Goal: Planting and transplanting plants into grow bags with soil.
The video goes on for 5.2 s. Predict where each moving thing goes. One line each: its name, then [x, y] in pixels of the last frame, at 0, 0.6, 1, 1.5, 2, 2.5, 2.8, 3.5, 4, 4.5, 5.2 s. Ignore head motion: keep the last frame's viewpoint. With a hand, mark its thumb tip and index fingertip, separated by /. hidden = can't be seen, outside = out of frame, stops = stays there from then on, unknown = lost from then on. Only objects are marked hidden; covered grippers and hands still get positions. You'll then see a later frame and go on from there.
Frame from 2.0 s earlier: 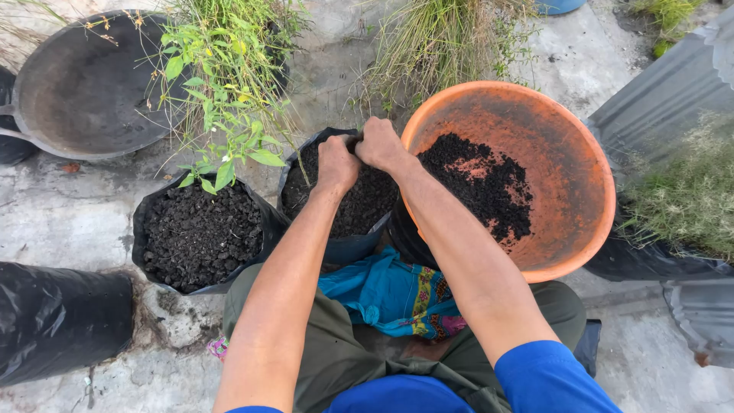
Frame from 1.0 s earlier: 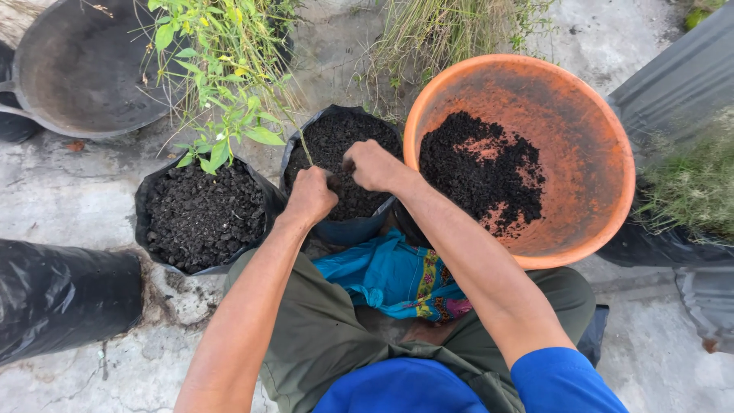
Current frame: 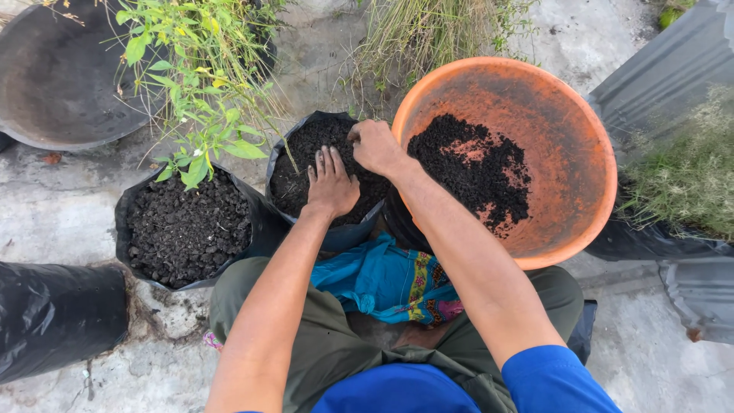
left hand: [354, 175]/[332, 149] [358, 221]/[359, 196] [365, 203]/[364, 176] [366, 146]/[359, 125] [354, 156]/[340, 130] [350, 190]/[338, 186] [338, 172]/[325, 143] [343, 177]/[337, 137] [371, 154]/[369, 110] [449, 143]/[455, 104] [446, 167]/[442, 141]
right hand: [358, 142]/[350, 138] [353, 141]/[345, 137] [354, 137]/[344, 131] [363, 126]/[356, 118] [353, 133]/[342, 127] [341, 158]/[335, 145] [349, 157]/[341, 147] [357, 177]/[353, 141] [388, 158]/[388, 116] [466, 138]/[476, 106] [457, 159]/[466, 145]

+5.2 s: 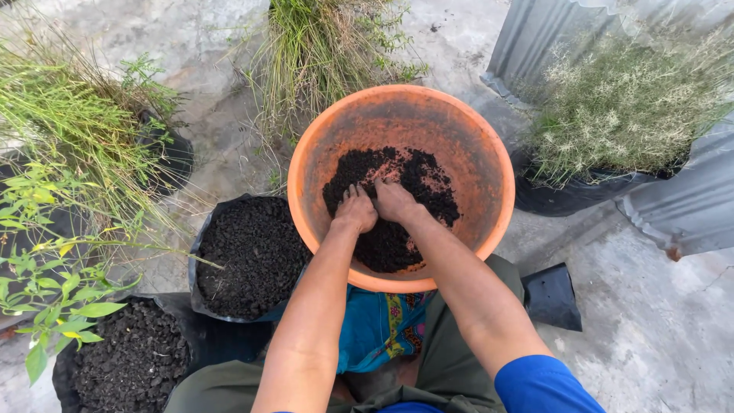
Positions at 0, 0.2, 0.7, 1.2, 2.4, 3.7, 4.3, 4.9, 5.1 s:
handful of dark soil: hidden hidden [379, 224] [369, 199] [376, 196] [360, 166] [236, 202] [241, 244] [239, 243]
left hand: [368, 210]/[357, 185] [369, 210]/[348, 197] [378, 232]/[369, 215] [377, 210]/[369, 210] [367, 196]/[377, 195] [354, 164]/[361, 154] [233, 204]/[241, 198] [253, 247]/[255, 236] [247, 249]/[244, 243]
right hand: [375, 199]/[380, 181] [373, 205]/[383, 191] [368, 217]/[370, 225] [366, 189]/[367, 195] [368, 182]/[378, 187] [350, 145]/[360, 155] [219, 185]/[238, 187] [246, 236]/[249, 245] [243, 239]/[248, 238]

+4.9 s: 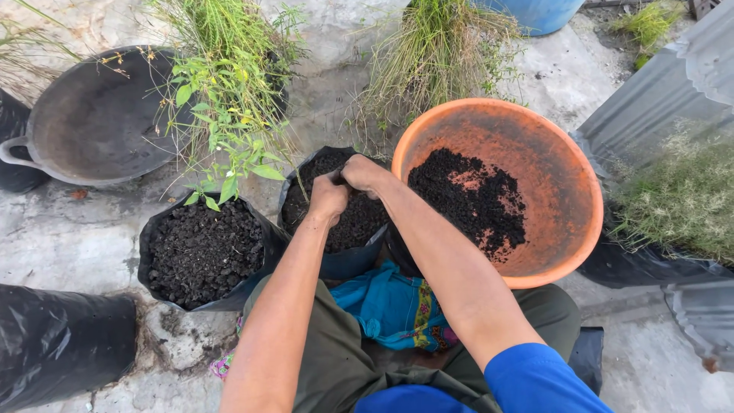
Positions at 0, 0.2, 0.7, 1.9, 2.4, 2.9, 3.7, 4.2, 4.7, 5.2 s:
handful of dark soil: [339, 179] [341, 176] [343, 178] [320, 216] [340, 206] hidden hidden hidden hidden hidden
left hand: [352, 184]/[355, 176] [348, 183]/[346, 178] [344, 190]/[347, 182] [311, 225]/[306, 219] [341, 217]/[335, 214] [356, 237]/[356, 230] [363, 203]/[361, 206] [374, 225]/[372, 215] [373, 228]/[376, 222] [343, 220]/[334, 209]
right hand: [344, 175]/[343, 184] [344, 175]/[346, 176] [358, 177]/[351, 174] [332, 225]/[325, 219] [351, 202]/[345, 198] [357, 189]/[355, 186] [371, 177]/[370, 175] [374, 189]/[373, 186] [378, 200]/[377, 193] [363, 184]/[354, 183]

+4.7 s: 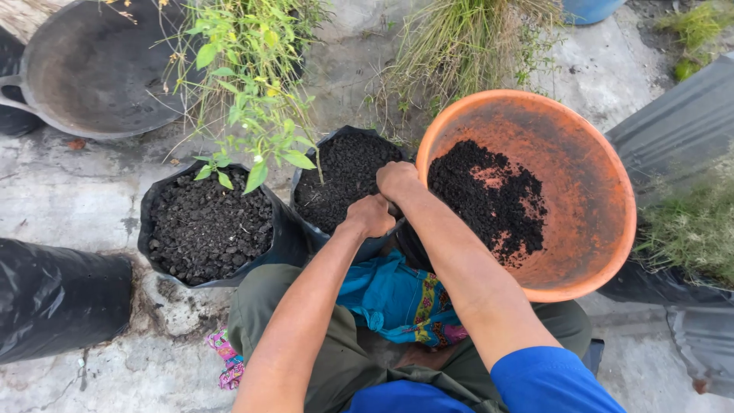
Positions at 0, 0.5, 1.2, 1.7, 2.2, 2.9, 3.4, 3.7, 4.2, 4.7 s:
left hand: [385, 222]/[389, 214] [355, 209]/[346, 196] [366, 210]/[357, 198] [377, 203]/[378, 193] [385, 222]/[391, 195] [370, 170]/[343, 145] [390, 172]/[385, 143] [376, 201]/[379, 167] [357, 206]/[356, 173] [353, 197]/[347, 156]
right hand: [392, 191]/[392, 183] [380, 173]/[371, 171] [389, 190]/[382, 186] [390, 191]/[386, 183] [387, 158]/[377, 150] [373, 168]/[378, 156] [386, 199]/[390, 169] [383, 197]/[387, 165] [361, 191]/[372, 161] [353, 159]/[359, 130]

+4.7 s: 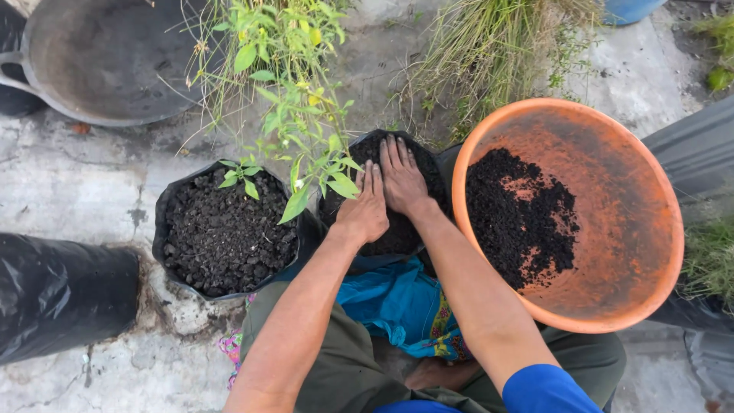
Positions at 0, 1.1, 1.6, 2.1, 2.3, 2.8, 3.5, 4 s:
left hand: [377, 212]/[373, 168] [387, 207]/[392, 159] [381, 219]/[390, 185] [362, 249]/[357, 224] [345, 223]/[347, 217] [365, 238]/[366, 209] [430, 236]/[433, 199] [411, 198]/[423, 166]
right hand: [378, 170]/[386, 141] [388, 183]/[392, 149] [393, 189]/[423, 162] [375, 238]/[390, 195] [364, 248]/[374, 196] [384, 205]/[400, 176] [400, 185]/[418, 157] [401, 183]/[419, 156]

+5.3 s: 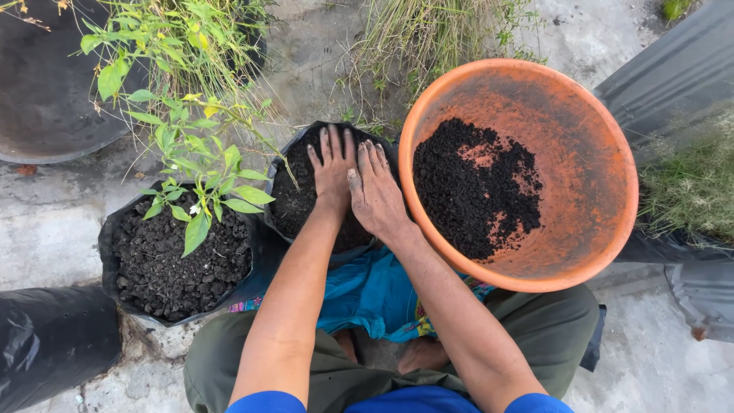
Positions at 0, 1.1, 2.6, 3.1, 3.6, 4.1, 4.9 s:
left hand: [348, 163]/[345, 129] [335, 199]/[336, 196] [409, 161]/[408, 129] [496, 153]/[490, 121] [470, 167]/[466, 135] [463, 142]/[460, 113] [455, 182]/[446, 158]
right hand: [353, 171]/[366, 145] [359, 204]/[351, 189] [410, 176]/[419, 134] [512, 154]/[536, 128] [503, 171]/[530, 166] [430, 139]/[433, 124] [493, 195]/[508, 189]

